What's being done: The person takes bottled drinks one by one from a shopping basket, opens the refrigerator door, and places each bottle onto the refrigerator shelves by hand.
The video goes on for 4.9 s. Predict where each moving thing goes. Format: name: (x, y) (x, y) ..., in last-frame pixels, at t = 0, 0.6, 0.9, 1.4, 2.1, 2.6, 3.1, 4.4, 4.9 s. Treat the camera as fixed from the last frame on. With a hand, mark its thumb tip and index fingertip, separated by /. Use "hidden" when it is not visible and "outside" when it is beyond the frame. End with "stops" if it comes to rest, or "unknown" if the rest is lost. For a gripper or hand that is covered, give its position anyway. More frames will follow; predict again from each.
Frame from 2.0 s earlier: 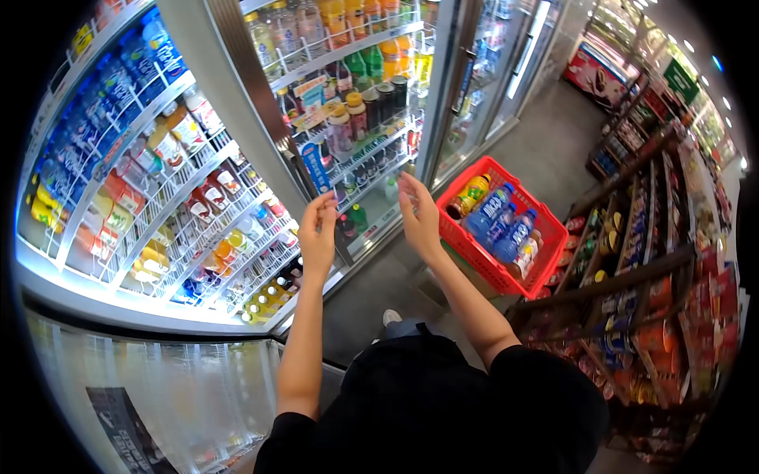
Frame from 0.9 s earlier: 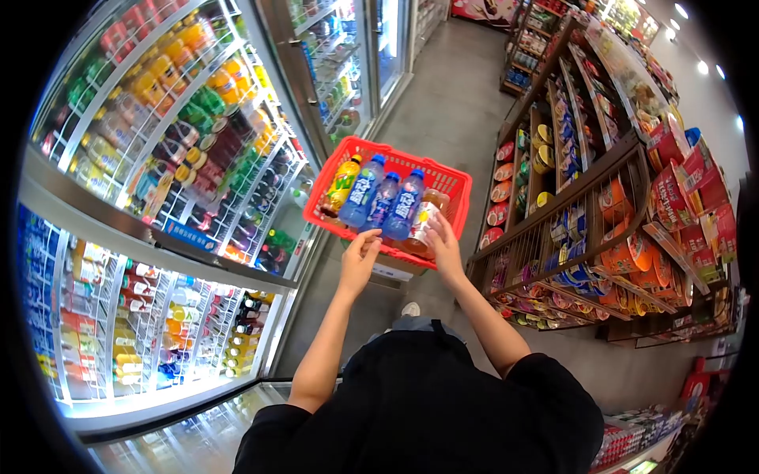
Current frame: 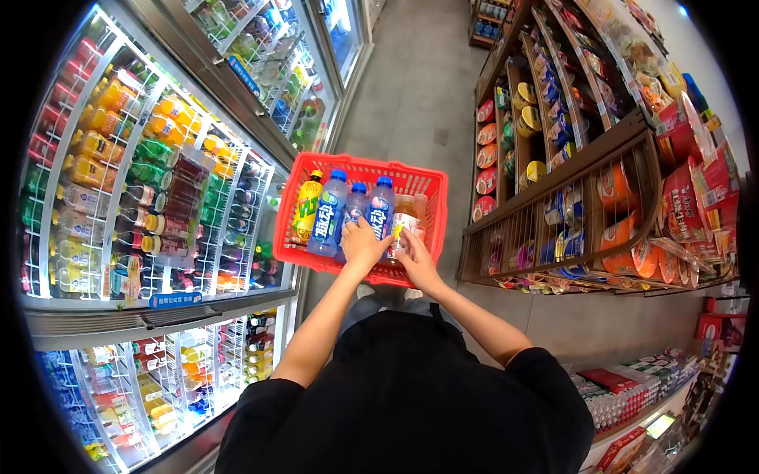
blue Mizone bottle with peach label: (379, 213) (376, 222) (378, 224) (377, 232) (235, 285) (158, 336) (155, 351) (160, 373) (177, 399)
glass refrigerator door: (154, 385) (154, 385) (154, 385) (154, 385) (154, 385) (154, 385) (120, 434) outside hidden
left hand: (391, 239)/(361, 223) (387, 237)/(362, 227) (386, 241)/(366, 229) (392, 255)/(358, 236) (252, 325)/(219, 309) (157, 368)/(151, 359) (141, 340)/(152, 325) (181, 393)/(205, 392) (213, 465)/(220, 451)
right hand: (397, 254)/(403, 229) (388, 240)/(388, 226) (389, 250)/(391, 230) (382, 249)/(391, 221) (237, 321)/(232, 271) (164, 369)/(144, 329) (160, 381)/(141, 343) (175, 408)/(144, 364) (200, 435)/(158, 390)

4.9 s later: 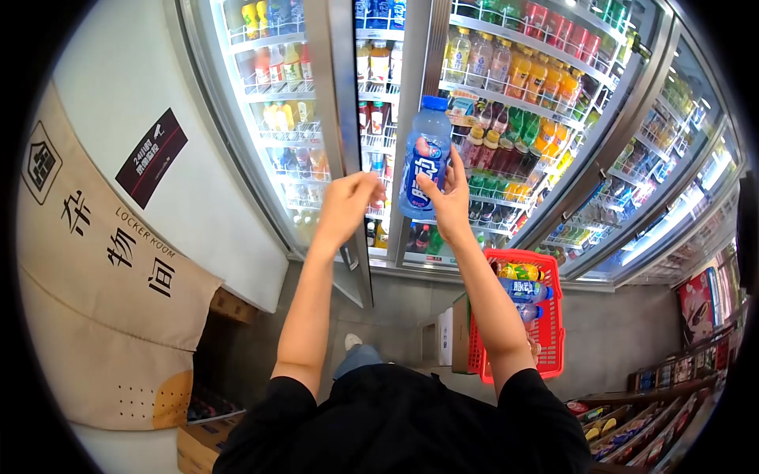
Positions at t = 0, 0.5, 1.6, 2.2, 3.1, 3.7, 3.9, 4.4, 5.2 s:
blue Mizone bottle with peach label: (426, 159) (431, 140) (359, 76) (308, 61) (306, 10) outside outside (318, 6) (321, 6)
glass refrigerator door: (285, 130) (283, 115) (148, 146) stops
left hand: (374, 175)/(382, 189) (364, 113)/(375, 132) (304, 48)/(320, 62) (280, 77)/(279, 59) (294, 29)/(281, 10) (308, 8)/outside (307, 11)/outside (311, 19)/(298, 9) (302, 36)/(297, 26)
right hand: (419, 177)/(448, 145) (419, 158)/(452, 128) (334, 84)/(368, 57) (282, 69)/(310, 40) (286, 23)/(311, 0) (301, 4)/outside (302, 6)/outside (304, 13)/outside (336, 28)/(340, 18)

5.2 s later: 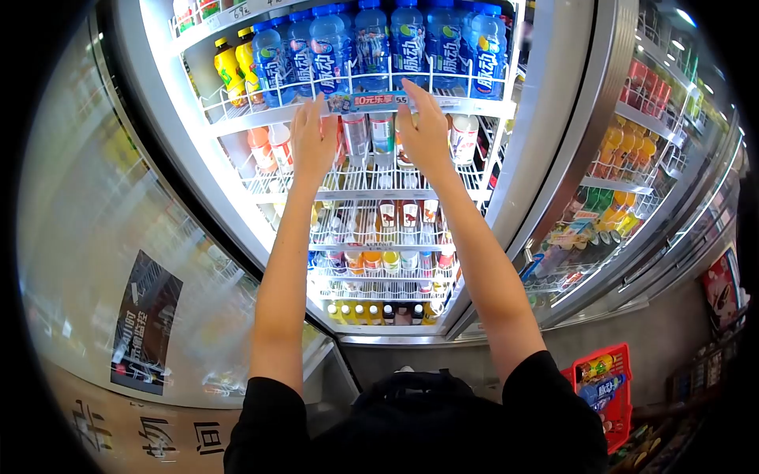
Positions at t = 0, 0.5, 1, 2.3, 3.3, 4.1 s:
blue Mizone bottle with lime label: (601, 390) (601, 390) (601, 390) (611, 386) (635, 398) (604, 340)
left hand: (331, 115)/(317, 94) (412, 220)/(410, 200) (538, 321)/(537, 302) (611, 400)/(611, 378) (626, 416)/(635, 390) (601, 358)/(600, 331)
right hand: (405, 107)/(407, 84) (480, 214)/(476, 193) (588, 335)/(594, 316) (613, 409)/(614, 404) (634, 406)/(638, 404) (609, 355)/(616, 330)

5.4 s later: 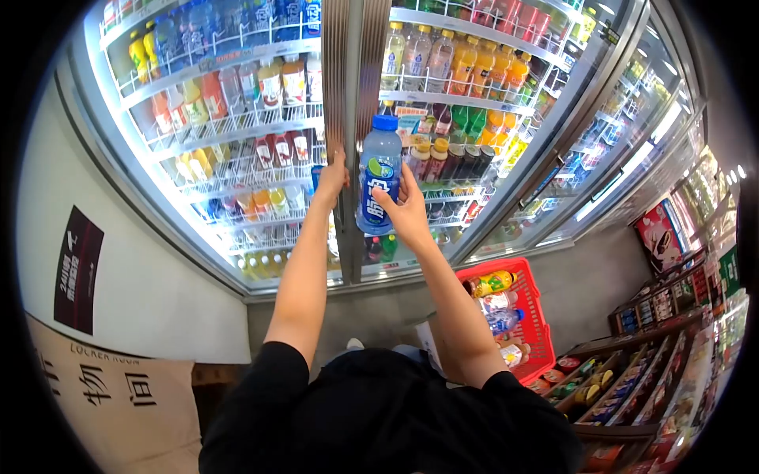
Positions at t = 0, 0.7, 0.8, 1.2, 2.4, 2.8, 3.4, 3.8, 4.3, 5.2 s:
blue Mizone bottle with lime label: (379, 175) (385, 249) (374, 267) (361, 270) (291, 213) (252, 160) (223, 71) (221, 24) (222, 2) outside
glass refrigerator door: (225, 136) (241, 268) (252, 319) (74, 250) stops
left hand: (340, 149)/(347, 178) (312, 272)/(314, 288) (308, 320)/(298, 337) (323, 292)/(325, 285) (232, 233)/(239, 221) (232, 175)/(229, 155) (202, 91)/(198, 75) (202, 42)/(200, 26) (212, 14)/outside (216, 5)/outside
right hand: (373, 192)/(399, 161) (390, 282)/(404, 234) (382, 301)/(394, 248) (369, 308)/(381, 248) (290, 237)/(303, 191) (242, 176)/(266, 137) (211, 95)/(229, 53) (210, 45)/(231, 5) (215, 20)/outside outside

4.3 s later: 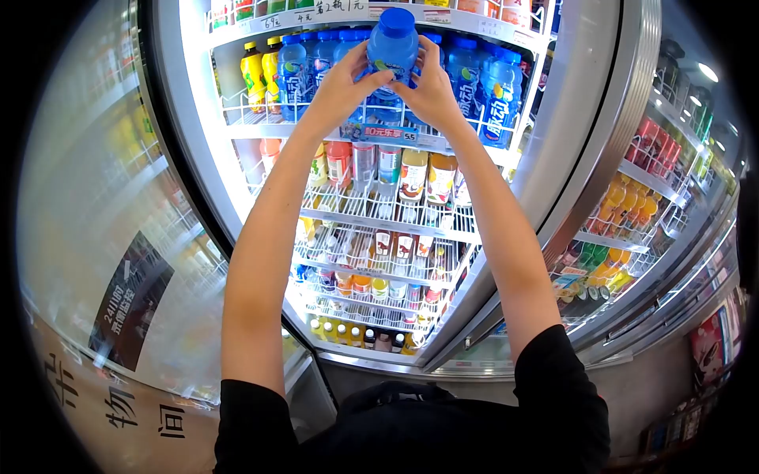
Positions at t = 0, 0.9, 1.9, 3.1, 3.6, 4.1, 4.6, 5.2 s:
blue Mizone bottle with lime label: (391, 56) (394, 43) (389, 53) (389, 77) (389, 81) (389, 81) (389, 81) hidden
left hand: (389, 74)/(379, 42) (385, 57)/(369, 36) (382, 70)/(368, 56) (374, 105)/(377, 92) (360, 171)/(364, 152) (414, 268)/(413, 244) (488, 362)/(493, 346) (575, 437)/(582, 427)
right hand: (386, 83)/(414, 39) (387, 46)/(401, 28) (377, 60)/(389, 50) (375, 87)/(413, 66) (388, 110)/(421, 83) (453, 269)/(474, 242) (550, 382)/(556, 369) (602, 453)/(604, 445)

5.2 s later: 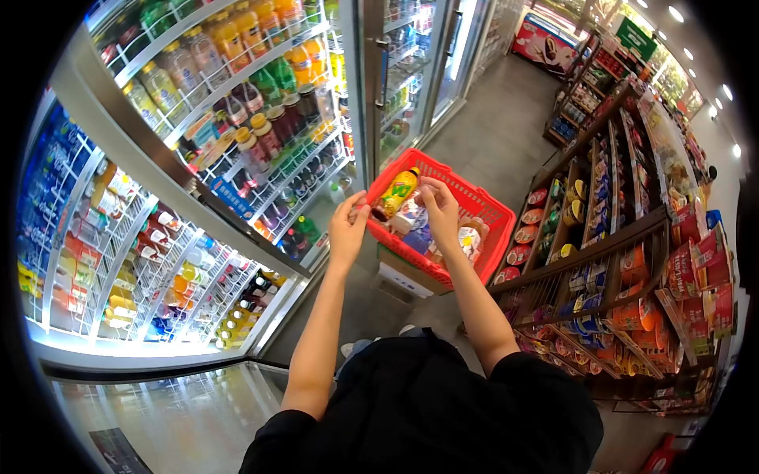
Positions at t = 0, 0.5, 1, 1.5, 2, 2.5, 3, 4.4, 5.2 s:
blue Mizone bottle with purple-tinted drink: (420, 237) (420, 237) (434, 218) (433, 222) (456, 208) (445, 211) (341, 211) (233, 234) (261, 294)
glass refrigerator door: (166, 415) (166, 415) (166, 415) (166, 415) (166, 415) (166, 415) (166, 415) (103, 284) (175, 382)
left hand: (366, 207)/(363, 193) (422, 220)/(418, 210) (431, 227)/(418, 224) (425, 224)/(418, 223) (456, 218)/(454, 208) (449, 231)/(432, 209) (352, 236)/(325, 214) (180, 211)/(197, 222) (249, 365)/(265, 377)
right hand: (425, 188)/(421, 180) (481, 209)/(477, 201) (451, 214)/(455, 214) (426, 217)/(448, 216) (452, 207)/(473, 198) (442, 218)/(449, 206) (338, 225)/(340, 209) (228, 249)/(231, 228) (267, 318)/(257, 285)

